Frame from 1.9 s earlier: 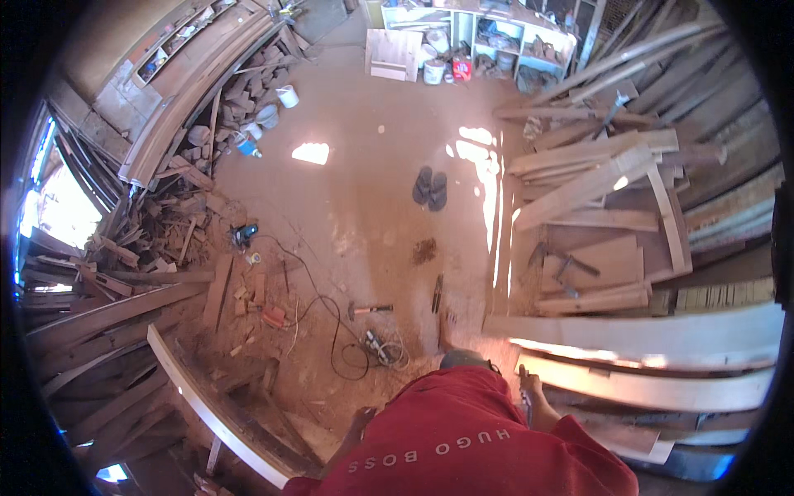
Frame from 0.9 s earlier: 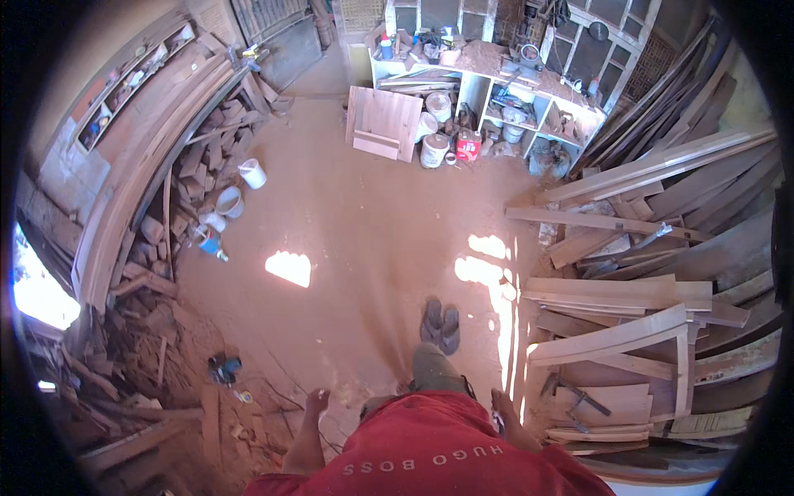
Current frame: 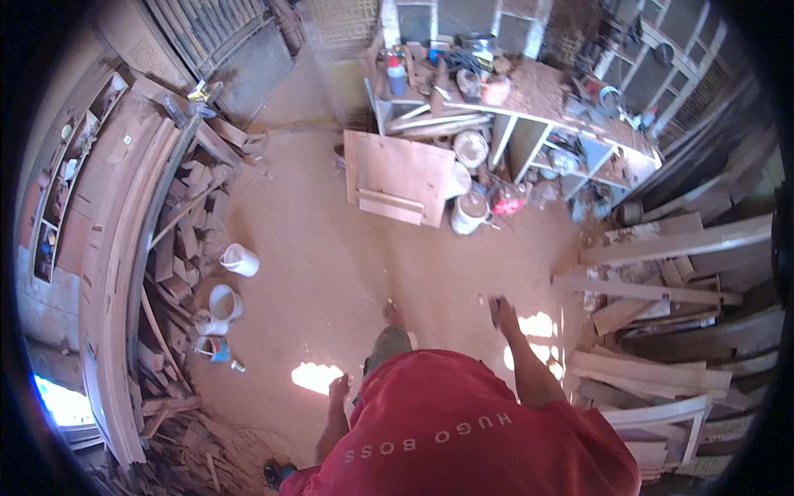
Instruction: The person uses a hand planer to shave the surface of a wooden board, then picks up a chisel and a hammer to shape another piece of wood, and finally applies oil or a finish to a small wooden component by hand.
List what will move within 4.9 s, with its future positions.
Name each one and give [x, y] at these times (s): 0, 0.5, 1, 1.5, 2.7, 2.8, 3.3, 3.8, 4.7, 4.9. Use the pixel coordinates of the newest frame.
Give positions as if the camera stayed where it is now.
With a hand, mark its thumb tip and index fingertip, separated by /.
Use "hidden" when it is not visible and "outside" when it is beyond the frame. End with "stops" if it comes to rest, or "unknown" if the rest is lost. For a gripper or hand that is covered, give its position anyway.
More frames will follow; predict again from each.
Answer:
steel chisel with a dark handle: [495, 314] hidden hidden hidden [419, 192] [402, 206] [315, 269] [225, 342] [220, 343] [228, 340]
gray rectangular sharpening stone: hidden hidden hidden hidden [282, 278] [271, 317] [210, 392] [233, 388] [225, 380] [225, 380]
left hand: [349, 373]/[347, 375] [369, 142]/[371, 144] [385, 113]/[386, 125] [392, 103]/[390, 113] [285, 266]/[293, 268] [275, 306]/[285, 307] [218, 391]/[223, 385] [238, 389]/[241, 388] [215, 364]/[210, 360] [210, 347]/[210, 345]
right hand: [491, 299]/[496, 302] [488, 312]/[491, 315] [503, 203]/[508, 212] [478, 172]/[485, 176] [409, 203]/[412, 201] [393, 214]/[396, 212] [308, 277]/[312, 277] [223, 345]/[226, 345] [220, 349]/[222, 348] [226, 346]/[229, 345]

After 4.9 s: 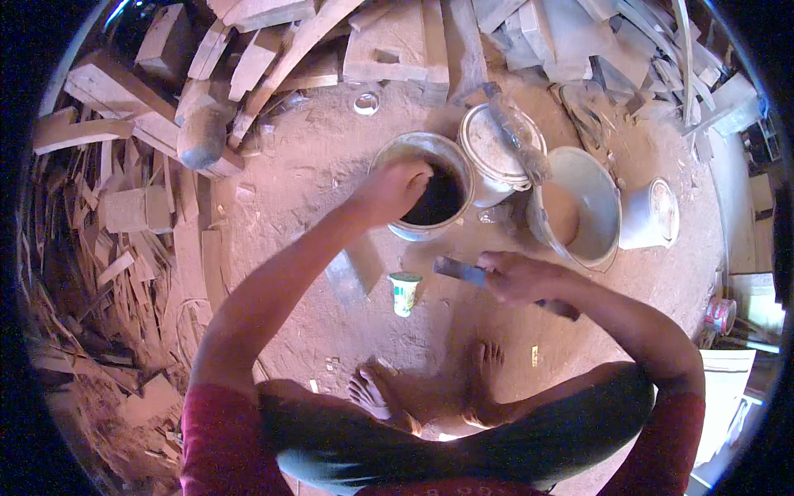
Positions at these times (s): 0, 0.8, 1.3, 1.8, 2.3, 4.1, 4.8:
steel chisel with a dark handle: [501, 283] [366, 319] [368, 322] [384, 320] [392, 314] [354, 275] [357, 269]
left hand: [415, 190]/[415, 181] [343, 279]/[340, 279] [347, 312]/[346, 300] [363, 322]/[355, 290] [381, 315]/[364, 288] [365, 286]/[335, 259] [363, 282]/[337, 255]
right hand: [476, 284]/[477, 282] [356, 308]/[356, 304] [361, 324]/[365, 297] [395, 345]/[390, 314] [404, 334]/[396, 307] [383, 303]/[369, 278] [366, 283]/[356, 265]

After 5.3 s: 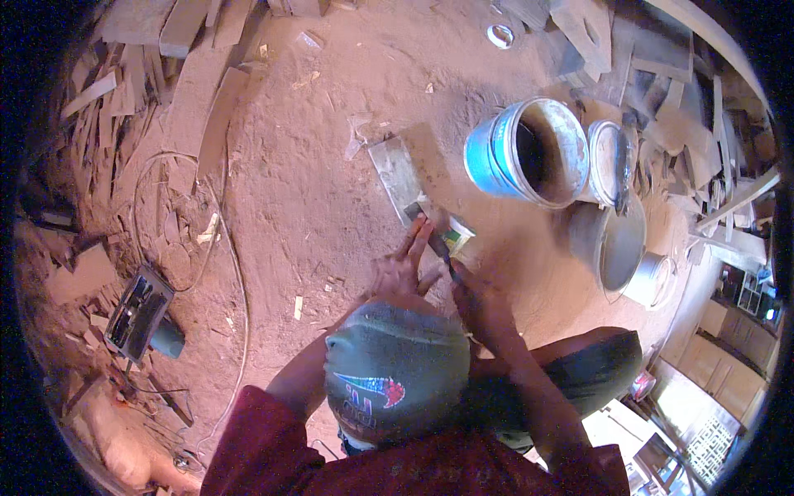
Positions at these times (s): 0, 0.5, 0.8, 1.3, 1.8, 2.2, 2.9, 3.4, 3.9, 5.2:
steel chisel with a dark handle: [450, 265] [443, 205] [442, 213] [442, 264] [441, 211] [437, 209] [435, 219] [432, 247] [425, 219] [434, 212]
left hand: [439, 261]/[422, 217] [436, 210]/[419, 162] [431, 223]/[418, 176] [431, 256]/[421, 213] [430, 203]/[418, 162] [427, 214]/[415, 172] [427, 209]/[414, 165] [418, 229]/[408, 188] [414, 213]/[405, 173] [427, 203]/[408, 158]
right hand: [455, 288]/[453, 266] [448, 227]/[451, 189] [450, 240]/[451, 206] [444, 279]/[445, 244] [443, 226]/[445, 194] [442, 226]/[444, 196] [436, 236]/[444, 192] [439, 273]/[437, 241] [432, 247]/[431, 215] [437, 234]/[440, 198]

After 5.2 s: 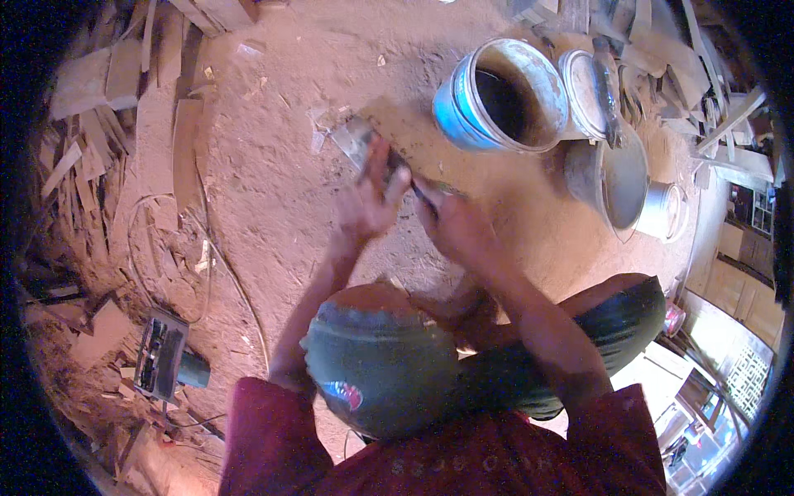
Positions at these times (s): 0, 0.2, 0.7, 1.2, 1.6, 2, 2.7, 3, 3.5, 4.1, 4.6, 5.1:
steel chisel with a dark handle: [414, 186] [425, 210] [427, 214] [417, 196] [425, 181] [424, 190] [427, 215] [420, 196] [423, 206] [434, 232] [429, 121] [433, 193]
left hand: [406, 178]/[378, 138] [416, 204]/[393, 163] [418, 211]/[393, 171] [409, 199]/[388, 157] [413, 189]/[396, 149] [416, 196]/[402, 156] [409, 204]/[390, 162] [411, 195]/[387, 153] [412, 197]/[387, 156] [416, 216]/[399, 179] [403, 78]/[373, 63] [424, 212]/[435, 199]
right hand: [422, 208]/[417, 171] [436, 235]/[434, 210] [436, 240]/[428, 212] [433, 223]/[426, 193] [433, 212]/[428, 181] [437, 213]/[429, 183] [435, 229]/[426, 193] [434, 222]/[428, 187] [431, 221]/[423, 186] [444, 245]/[437, 214] [425, 139]/[426, 105] [478, 228]/[427, 242]

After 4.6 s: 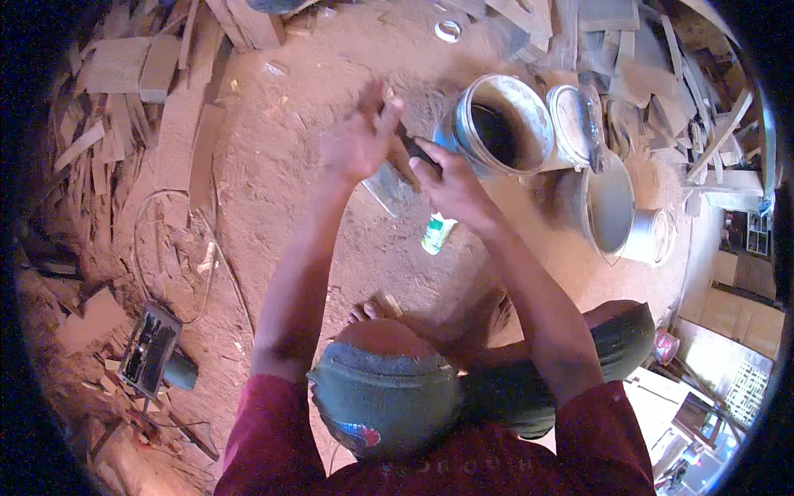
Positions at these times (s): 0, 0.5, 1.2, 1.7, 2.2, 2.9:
steel chisel with a dark handle: [416, 149] [414, 202] [416, 227] [411, 249] [406, 256] [567, 345]
left hand: [394, 110]/[368, 97] [405, 211]/[414, 203] [270, 144]/[421, 142] [305, 160]/[405, 258] [321, 154]/[393, 246] outside/[679, 55]
right hand: [411, 163]/[412, 133] [456, 237]/[411, 251] [443, 251]/[403, 267] [443, 264]/[405, 291] [430, 266]/[392, 289] [570, 381]/[477, 389]

